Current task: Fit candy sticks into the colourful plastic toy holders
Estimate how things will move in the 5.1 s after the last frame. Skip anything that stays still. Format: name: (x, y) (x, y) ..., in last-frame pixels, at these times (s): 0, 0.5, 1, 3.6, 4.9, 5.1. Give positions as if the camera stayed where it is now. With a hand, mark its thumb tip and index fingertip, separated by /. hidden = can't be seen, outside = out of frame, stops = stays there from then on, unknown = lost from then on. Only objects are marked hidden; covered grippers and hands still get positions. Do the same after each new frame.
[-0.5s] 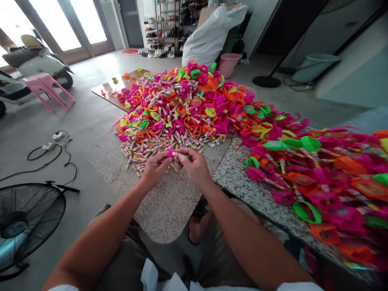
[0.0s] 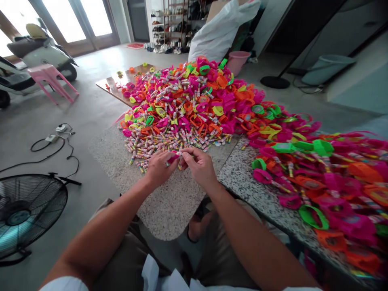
left hand: (178, 159)/(178, 160) (180, 162)/(174, 165) (179, 165)/(179, 161) (161, 159)/(162, 155) (157, 154)/(157, 145) (158, 152)/(157, 145)
right hand: (183, 153)/(180, 153) (182, 153)/(181, 159) (181, 158)/(182, 164) (177, 151)/(175, 149) (157, 149)/(162, 148) (158, 147)/(165, 146)

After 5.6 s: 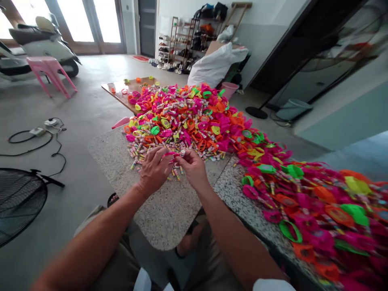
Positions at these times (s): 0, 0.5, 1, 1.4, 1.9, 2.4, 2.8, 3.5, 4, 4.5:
pink plastic toy holder: (172, 154) (177, 158) (173, 160) (172, 168) (170, 171) (173, 176) (173, 176) (177, 181) (186, 186) hidden
wrapped candy stick: (181, 154) (184, 154) (182, 158) (180, 163) (180, 168) (183, 173) (183, 173) (188, 180) (196, 185) hidden
left hand: (172, 162)/(174, 155) (176, 162)/(176, 157) (175, 162)/(176, 163) (178, 168)/(173, 170) (175, 174)/(174, 169) (177, 178)/(172, 180) (177, 179)/(177, 176) (184, 183)/(177, 185) (192, 191)/(192, 181) (176, 174)/(177, 172)
right hand: (176, 157)/(181, 158) (183, 159)/(180, 155) (184, 163)/(178, 156) (182, 165)/(175, 160) (182, 171)/(172, 167) (184, 174)/(176, 174) (185, 176)/(182, 174) (186, 181)/(185, 182) (198, 184)/(197, 185) (296, 167)/(293, 165)

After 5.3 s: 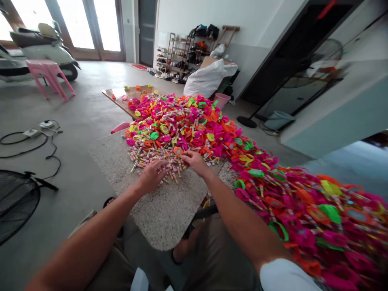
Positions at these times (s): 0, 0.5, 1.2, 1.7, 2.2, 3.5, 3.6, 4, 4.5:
orange plastic toy holder: (178, 151) (168, 168) (172, 168) (170, 165) (171, 166) (169, 161) stops
left hand: (167, 170)/(170, 163) (166, 173)/(166, 166) (172, 170)/(171, 167) (173, 171)/(170, 168) (176, 171)/(173, 169) (168, 161)/(173, 158) (167, 161)/(173, 158) (169, 161)/(173, 158) (169, 158)/(171, 159)
right hand: (180, 156)/(180, 159) (179, 165)/(177, 165) (177, 168)/(179, 171) (179, 168)/(180, 167) (185, 167)/(182, 166) (181, 165)/(179, 164) (180, 166)/(179, 165) (175, 170)/(175, 169) (182, 165)/(179, 164)

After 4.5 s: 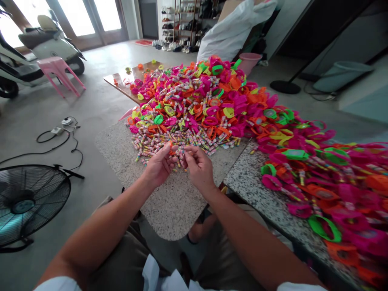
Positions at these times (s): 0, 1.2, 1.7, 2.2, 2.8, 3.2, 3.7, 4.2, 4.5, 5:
orange plastic toy holder: (172, 150) (180, 157) (174, 153) (174, 153) (174, 155) (174, 156) (175, 158) (173, 162) stops
left hand: (170, 145)/(173, 145) (181, 163)/(179, 161) (177, 157)/(175, 155) (178, 158)/(177, 155) (178, 158)/(178, 155) (179, 160)/(178, 156) (180, 160)/(179, 156) (181, 161)/(177, 161) (180, 160)/(177, 157) (181, 160)/(182, 157)

